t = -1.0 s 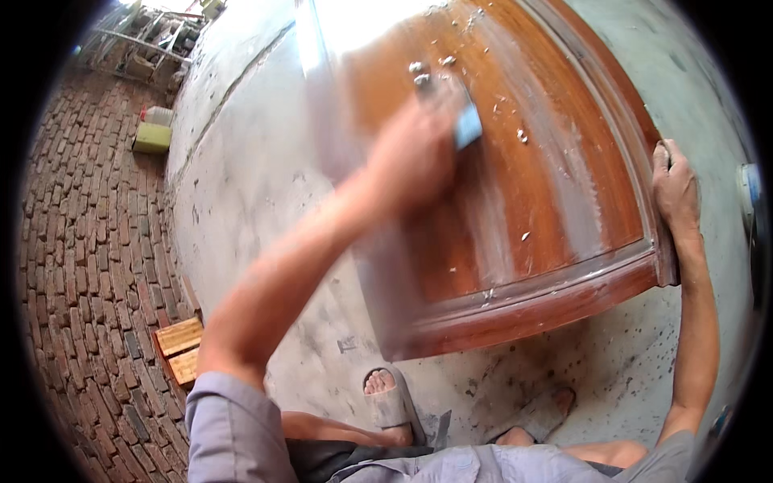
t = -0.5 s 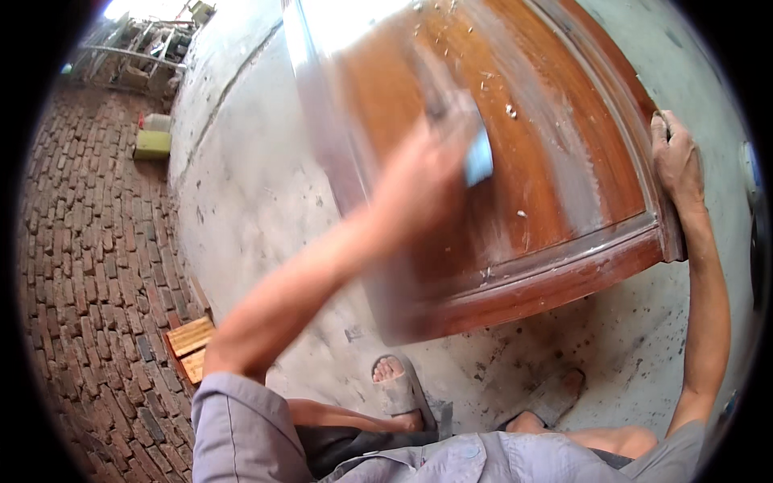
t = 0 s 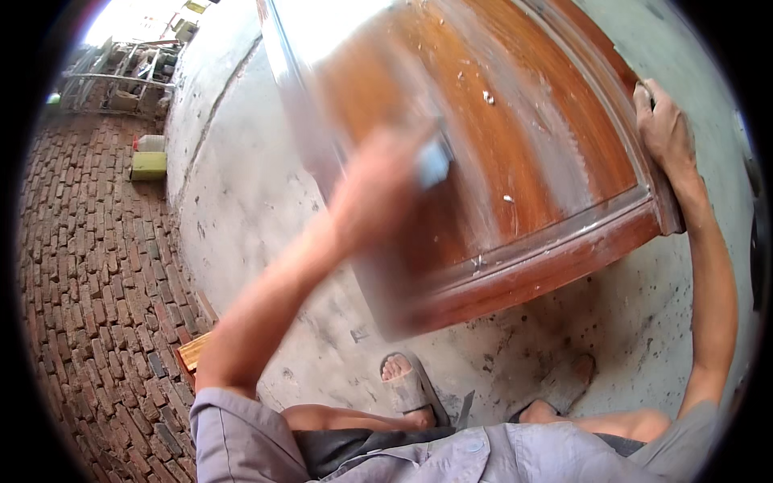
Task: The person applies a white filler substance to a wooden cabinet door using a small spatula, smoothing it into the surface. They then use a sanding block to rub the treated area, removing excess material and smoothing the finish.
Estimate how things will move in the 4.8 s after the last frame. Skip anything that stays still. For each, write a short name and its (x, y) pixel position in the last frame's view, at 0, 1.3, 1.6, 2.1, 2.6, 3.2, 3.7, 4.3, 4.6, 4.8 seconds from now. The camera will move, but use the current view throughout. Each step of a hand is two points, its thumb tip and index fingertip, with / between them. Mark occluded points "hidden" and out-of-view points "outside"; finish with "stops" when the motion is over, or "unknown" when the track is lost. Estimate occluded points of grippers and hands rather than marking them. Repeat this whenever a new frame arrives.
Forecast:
blue sanding block: (429, 157) (445, 154) (416, 105) (458, 203) (460, 184) (466, 171) (365, 256) (334, 207) (306, 137) (304, 140)
small spatula: (649, 95) (646, 90) (646, 89) (647, 93) (649, 94) (659, 88) (646, 78) (647, 87) (635, 68) (601, 86)
left hand: (411, 173)/(432, 144) (441, 200)/(467, 158) (421, 170)/(449, 128) (430, 202)/(462, 157) (443, 205)/(459, 159) (432, 201)/(448, 152) (361, 271)/(376, 240) (353, 170)/(347, 163) (313, 109)/(335, 115) (306, 92)/(324, 110)
right hand: (638, 82)/(640, 86) (637, 78)/(641, 82) (636, 78)/(639, 77) (638, 81)/(640, 79) (638, 81)/(641, 80) (637, 78)/(637, 76) (637, 70)/(639, 73) (640, 78)/(645, 86) (643, 81)/(643, 71) (624, 88)/(617, 61)

